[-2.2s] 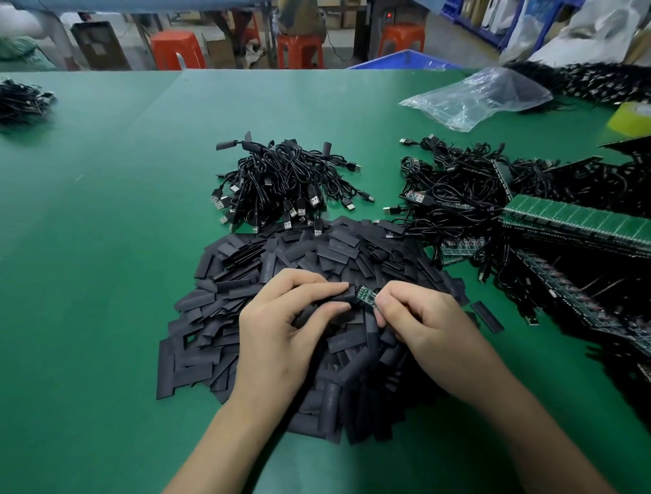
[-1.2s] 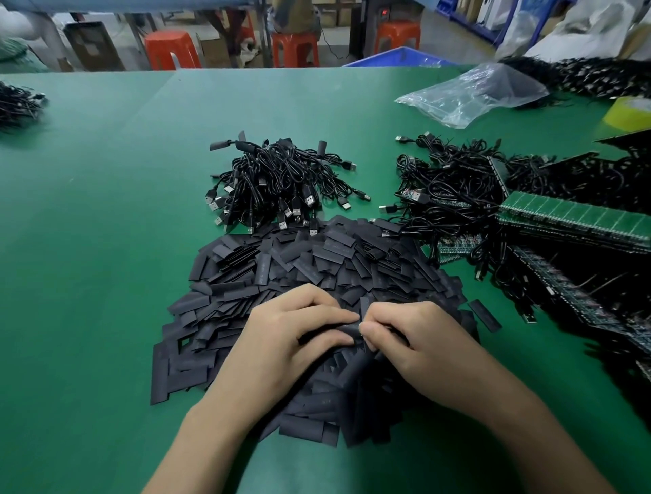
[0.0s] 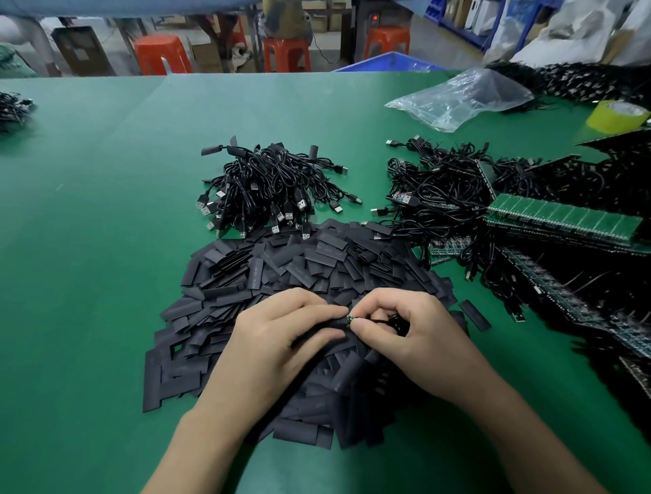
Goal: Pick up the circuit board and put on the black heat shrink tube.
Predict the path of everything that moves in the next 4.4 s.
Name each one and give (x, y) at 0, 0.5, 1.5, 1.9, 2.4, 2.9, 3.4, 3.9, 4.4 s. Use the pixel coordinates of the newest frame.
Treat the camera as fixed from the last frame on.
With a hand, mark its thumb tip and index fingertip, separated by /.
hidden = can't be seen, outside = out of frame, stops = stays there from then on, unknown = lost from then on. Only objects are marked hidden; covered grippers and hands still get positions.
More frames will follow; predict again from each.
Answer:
small circuit board with USB cable: (347, 320) (349, 325) (347, 302) (347, 298) (348, 300) (349, 296) (346, 310) (347, 313) (351, 300)
black heat shrink tube: (334, 322) (337, 326) (329, 298) (330, 289) (333, 292) (330, 292) (335, 309) (337, 314) (332, 294)
left hand: (341, 327)/(340, 306) (343, 330)/(342, 311) (325, 306)/(312, 279) (313, 299)/(304, 276) (317, 302)/(310, 274) (331, 302)/(312, 268) (330, 308)/(327, 293) (333, 313)/(330, 296) (323, 302)/(305, 268)
right hand: (352, 324)/(358, 333) (349, 328)/(352, 335) (353, 307)/(354, 313) (350, 305)/(351, 314) (351, 305)/(352, 317) (352, 301)/(356, 313) (352, 301)/(353, 319) (351, 306)/(355, 322) (356, 300)/(353, 317)

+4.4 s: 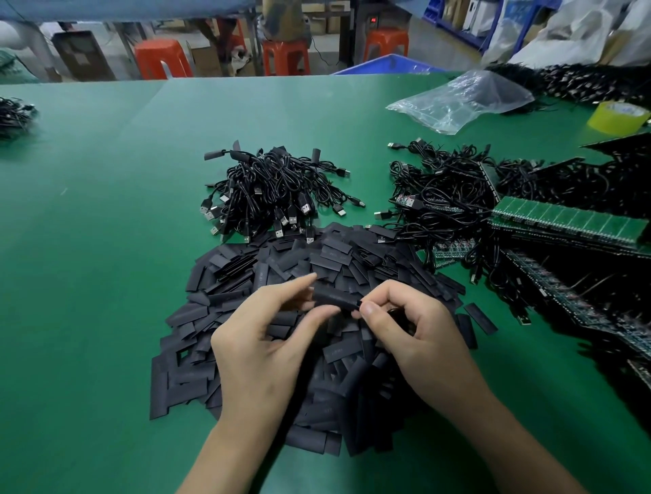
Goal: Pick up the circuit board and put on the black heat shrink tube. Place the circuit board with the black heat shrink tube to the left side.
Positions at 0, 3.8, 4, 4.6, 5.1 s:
small circuit board with USB cable: (355, 304) (330, 156) stops
black heat shrink tube: (336, 297) (332, 155) stops

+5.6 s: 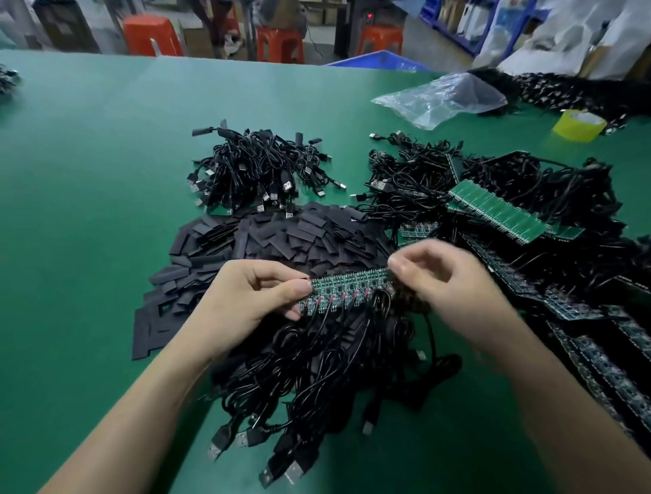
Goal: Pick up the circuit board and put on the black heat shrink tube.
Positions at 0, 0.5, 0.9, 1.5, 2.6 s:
circuit board strip with cables: (348, 290) (331, 285) (332, 287) (354, 289) (346, 283)
small circuit board with USB cable: (304, 297) (307, 290) (307, 293) (302, 241) (336, 167)
left hand: (309, 290)/(314, 287) (309, 298)/(310, 289) (311, 292)/(315, 286) (304, 234)/(311, 233) (307, 214)/(313, 208)
right hand: (387, 259)/(387, 265) (308, 294)/(317, 296) (312, 295)/(321, 296) (335, 308)/(330, 302) (336, 177)/(345, 208)

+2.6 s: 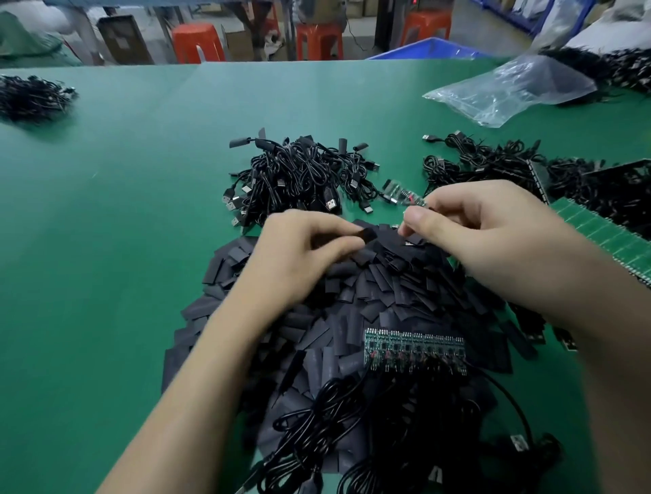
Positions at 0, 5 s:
small circuit board with USB cable: (402, 195) (392, 220)
right hand: (403, 209)/(411, 246) (392, 227)/(402, 249)

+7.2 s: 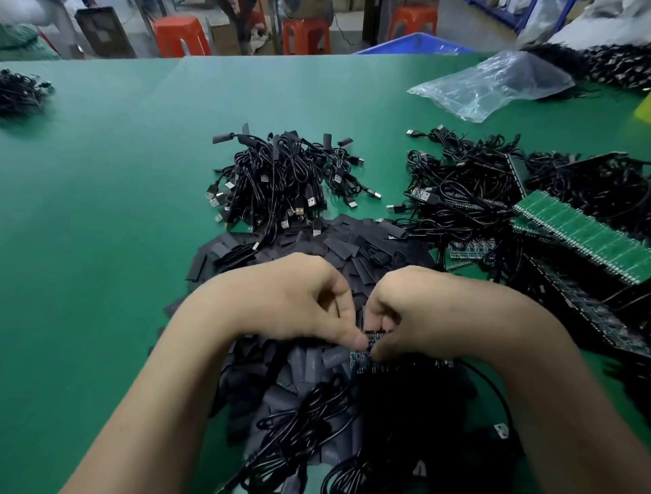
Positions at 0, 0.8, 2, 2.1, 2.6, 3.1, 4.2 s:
circuit board strip with cables: (399, 356) (386, 321) (396, 327) stops
small circuit board with USB cable: (358, 359) (336, 308) (377, 138) (372, 162) (370, 200) (359, 199) (357, 217)
black heat shrink tube: hidden hidden hidden hidden (328, 228) (337, 204) (355, 221)
left hand: (372, 343)/(350, 332) (351, 317)/(349, 324) (336, 218)/(340, 209) (336, 264)/(333, 248) (340, 243)/(342, 224) (337, 216)/(337, 195) (352, 228)/(359, 208)
right hand: (361, 358)/(372, 342) (358, 324)/(370, 326) (393, 169)/(372, 213) (398, 175)/(379, 225) (391, 197)/(378, 235) (383, 201)/(393, 252) (376, 215)/(376, 256)

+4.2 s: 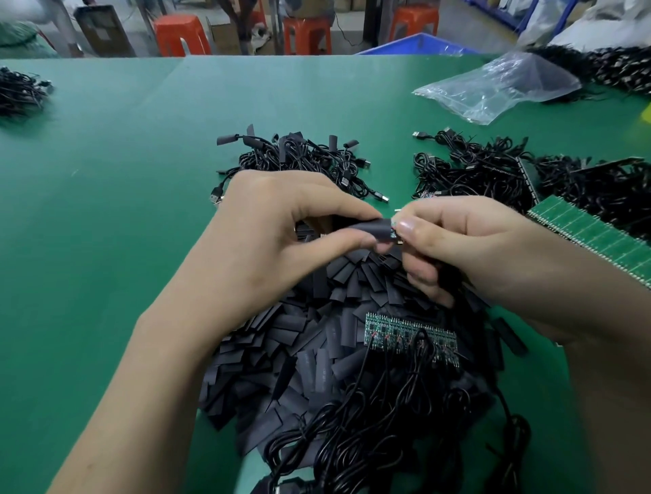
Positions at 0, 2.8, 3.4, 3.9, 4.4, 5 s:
small circuit board with USB cable: (391, 231) (396, 222) (399, 209) (398, 194) (392, 193) (382, 199)
black heat shrink tube: (372, 229) (375, 218) (373, 199) (380, 181) (377, 183) (376, 191)
left hand: (369, 236)/(377, 215) (375, 222)/(382, 204) (379, 206)/(368, 174) (367, 183)/(358, 147) (394, 199)/(371, 155) (380, 207)/(377, 180)
right hand: (394, 223)/(396, 266) (401, 225)/(397, 237) (412, 217)/(393, 222) (404, 200)/(385, 187) (405, 201)/(387, 189) (393, 208)/(378, 198)

